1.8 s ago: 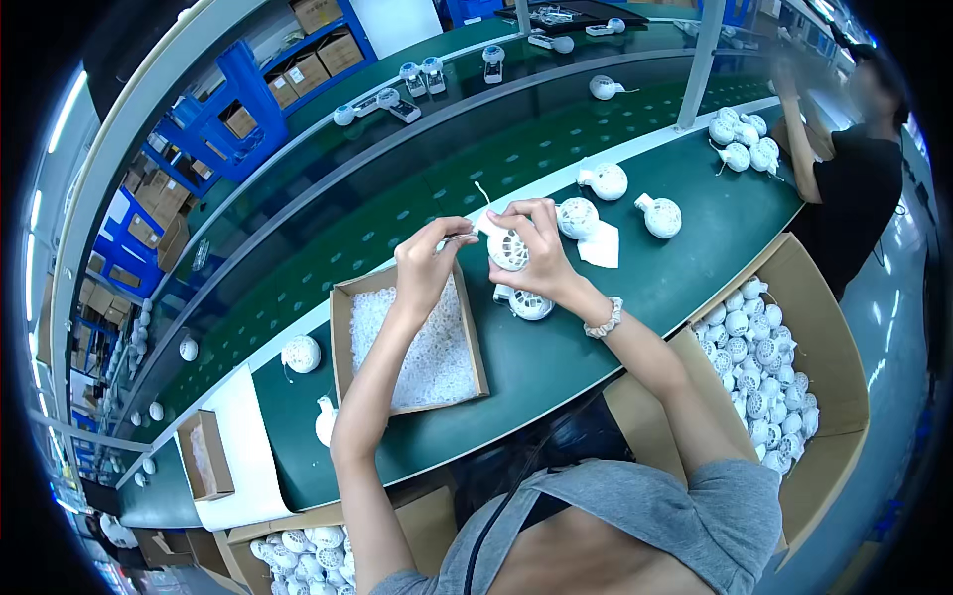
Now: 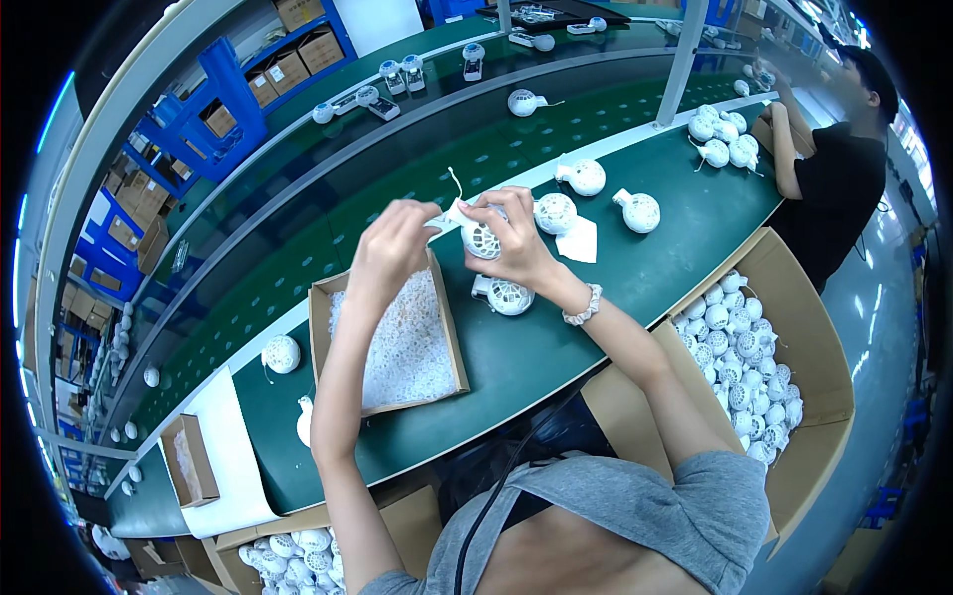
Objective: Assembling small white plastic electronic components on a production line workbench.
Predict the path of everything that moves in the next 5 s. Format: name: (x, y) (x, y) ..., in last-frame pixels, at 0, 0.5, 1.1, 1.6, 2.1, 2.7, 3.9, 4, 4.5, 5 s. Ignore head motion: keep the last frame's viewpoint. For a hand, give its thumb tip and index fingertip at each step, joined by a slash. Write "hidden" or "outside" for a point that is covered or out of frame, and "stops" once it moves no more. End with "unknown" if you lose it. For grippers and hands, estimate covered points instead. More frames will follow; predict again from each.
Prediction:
white round plastic device with wires: (481, 237) (437, 166) (201, 295) stops
white round plastic device with wires: (508, 295) (508, 295) (508, 295) (508, 295) (581, 250) (570, 234) (530, 230) (526, 230) (496, 277) (532, 230)
right hand: (469, 247)/(462, 210) (409, 188)/(395, 163) (747, 143)/(785, 74) (573, 234)/(572, 203) (555, 259)/(554, 227) (582, 214)/(556, 198) (533, 192)/(520, 179) (529, 191)/(513, 185) (494, 234)/(466, 242) (536, 192)/(513, 185)

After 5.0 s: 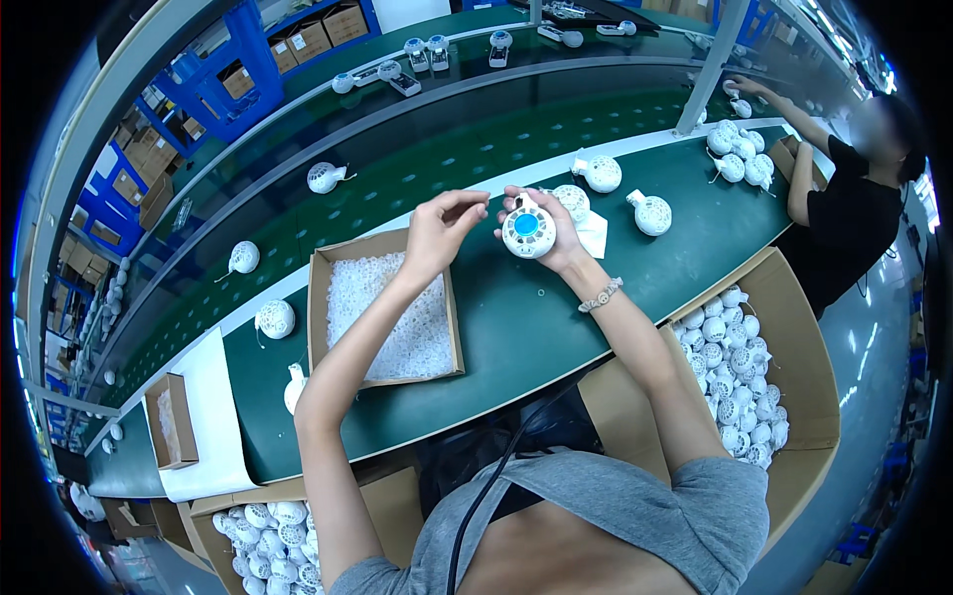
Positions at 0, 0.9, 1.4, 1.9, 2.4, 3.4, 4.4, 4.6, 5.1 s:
white round plastic device with wires: (529, 231) (511, 274) (515, 286) (513, 279) (531, 274) (589, 242) (631, 208) (640, 210) (655, 201)
left hand: (484, 212)/(485, 198) (490, 260)/(488, 249) (492, 262)/(494, 249) (488, 258)/(494, 248) (484, 256)/(493, 253) (515, 249)/(516, 244) (501, 272)/(501, 267) (506, 268)/(507, 262) (524, 271)/(523, 265)
right hand: (533, 192)/(509, 185) (510, 241)/(493, 230) (514, 242)/(501, 250) (511, 232)/(491, 250) (505, 235)/(492, 255) (535, 230)/(520, 237) (558, 226)/(553, 222) (565, 226)/(559, 224) (581, 232)/(575, 215)

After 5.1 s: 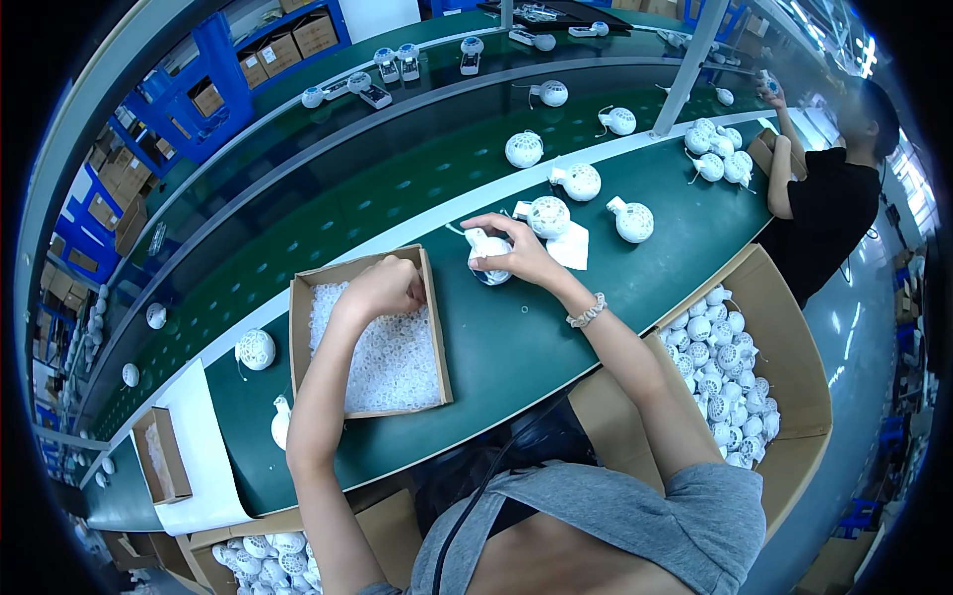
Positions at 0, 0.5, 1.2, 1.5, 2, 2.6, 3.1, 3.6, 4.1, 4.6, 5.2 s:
white round plastic device with wires: (490, 260) (517, 254) (542, 231) (544, 231) (557, 225) (573, 219) (627, 205) (614, 207) (615, 205) (638, 187) (658, 175)
left hand: (413, 308)/(415, 299) (427, 304)/(428, 293) (479, 232)/(477, 227) (490, 224)/(490, 217) (501, 218)/(501, 210) (525, 220)/(527, 213) (535, 227)/(541, 220) (551, 225)/(557, 218) (564, 220)/(561, 207) (557, 204)/(552, 200) (571, 190)/(536, 183)
right hand: (474, 259)/(470, 238) (487, 245)/(480, 230) (511, 216)/(497, 205) (511, 218)/(498, 209) (512, 231)/(501, 209) (518, 232)/(511, 201) (540, 238)/(534, 199) (556, 234)/(548, 198) (559, 231)/(549, 196) (568, 211)/(565, 171) (569, 208)/(567, 166)

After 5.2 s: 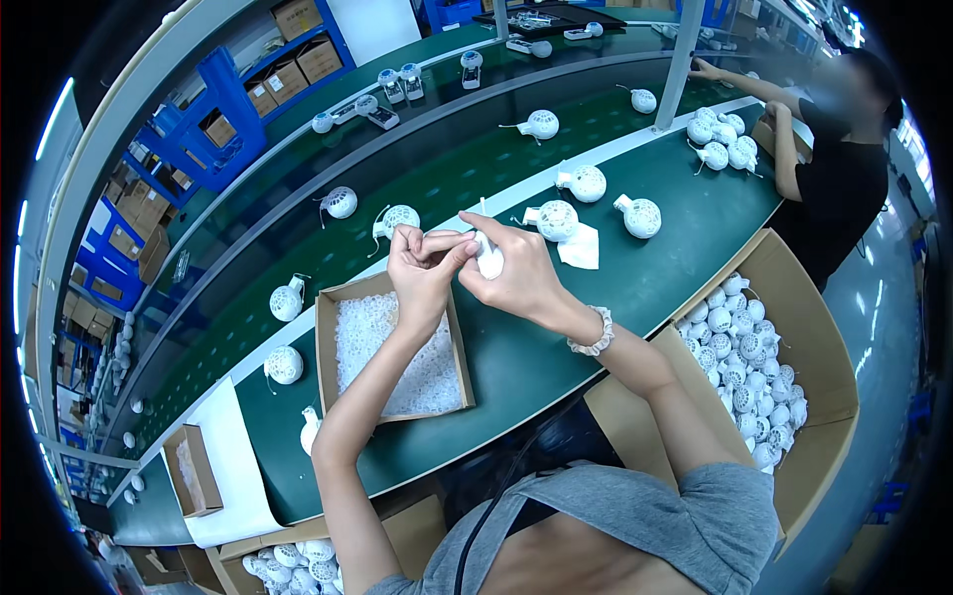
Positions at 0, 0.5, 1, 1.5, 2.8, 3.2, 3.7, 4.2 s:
white round plastic device with wires: (488, 259) (453, 218) (415, 175) (385, 194) stops
white round plastic device with wires: (286, 302) (286, 302) (268, 323) (236, 312) (495, 263) (485, 261) stops
white round plastic device with wires: (401, 223) (401, 223) (401, 223) (281, 282) (543, 182) (512, 207) (471, 235) (452, 251)
left hand: (469, 249)/(426, 251) (368, 226)/(356, 222) (282, 335)/(262, 316) (256, 309)/(233, 301) (492, 266)/(485, 232) (398, 318)/(404, 302) (418, 313)/(418, 305) (422, 253)/(421, 250)
right hand: (472, 267)/(468, 221) (446, 215)/(434, 189) (417, 187)/(409, 171) (332, 286)/(321, 264) (493, 183)/(490, 163) (455, 215)/(448, 189) (478, 218)/(462, 190) (462, 239)/(451, 215)

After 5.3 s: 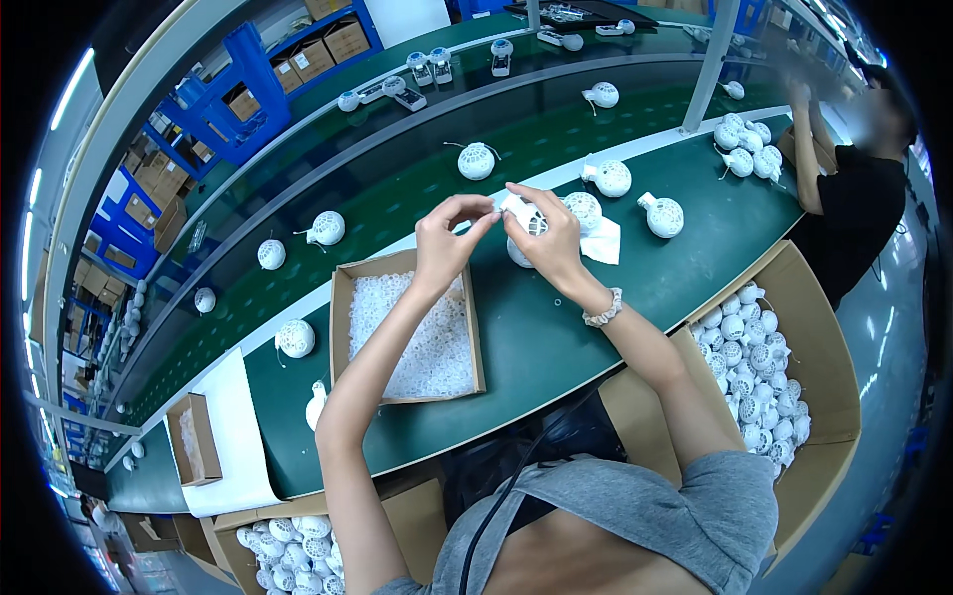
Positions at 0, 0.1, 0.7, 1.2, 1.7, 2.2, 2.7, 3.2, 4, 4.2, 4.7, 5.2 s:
white round plastic device with wires: (529, 220) (531, 219) (533, 216) (546, 205) (539, 213) (534, 216) (530, 215) (510, 236) (502, 247) stops
left hand: (487, 222)/(487, 212) (497, 223)/(498, 213) (497, 273)/(495, 271) (555, 300)/(561, 294) (473, 211)/(474, 202) (486, 229)/(490, 220) (490, 237)/(491, 226) (485, 247)/(484, 237) (475, 235)/(471, 226) stops
right hand: (509, 220)/(509, 193) (512, 217)/(513, 191) (516, 207)/(518, 183) (528, 197)/(533, 173) (519, 208)/(519, 181) (518, 210)/(519, 185) (514, 211)/(516, 186) (507, 228)/(495, 201) (497, 238)/(488, 210) (498, 238)/(488, 208) (506, 234)/(496, 206) (504, 233)/(495, 207)

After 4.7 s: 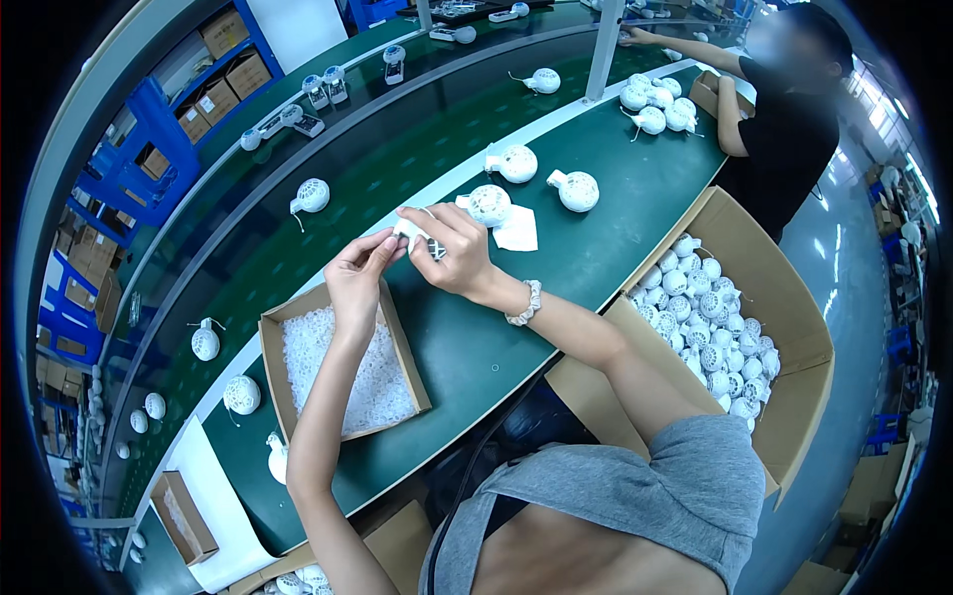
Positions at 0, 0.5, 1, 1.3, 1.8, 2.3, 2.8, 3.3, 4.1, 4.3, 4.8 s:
white round plastic device with wires: (426, 245) (425, 249) (427, 251) (427, 257) (434, 248) (435, 244) (432, 251) (452, 214) (518, 393) (528, 378) (409, 254)
left hand: (388, 241)/(391, 234) (386, 246)/(386, 233) (389, 243)/(391, 232) (384, 253)/(381, 238) (400, 241)/(395, 229) (397, 240)/(395, 233) (397, 253)/(397, 238) (352, 226)/(358, 238) (513, 407)/(547, 376) (508, 386)/(540, 351) (439, 274)/(396, 235)
right hand: (419, 239)/(403, 213) (418, 239)/(402, 213) (420, 242)/(403, 216) (420, 247)/(400, 221) (427, 237)/(412, 212) (429, 237)/(409, 212) (425, 249)/(405, 221) (449, 186)/(437, 185) (402, 262)/(393, 264) (418, 237)/(409, 237) (429, 248)/(402, 226)

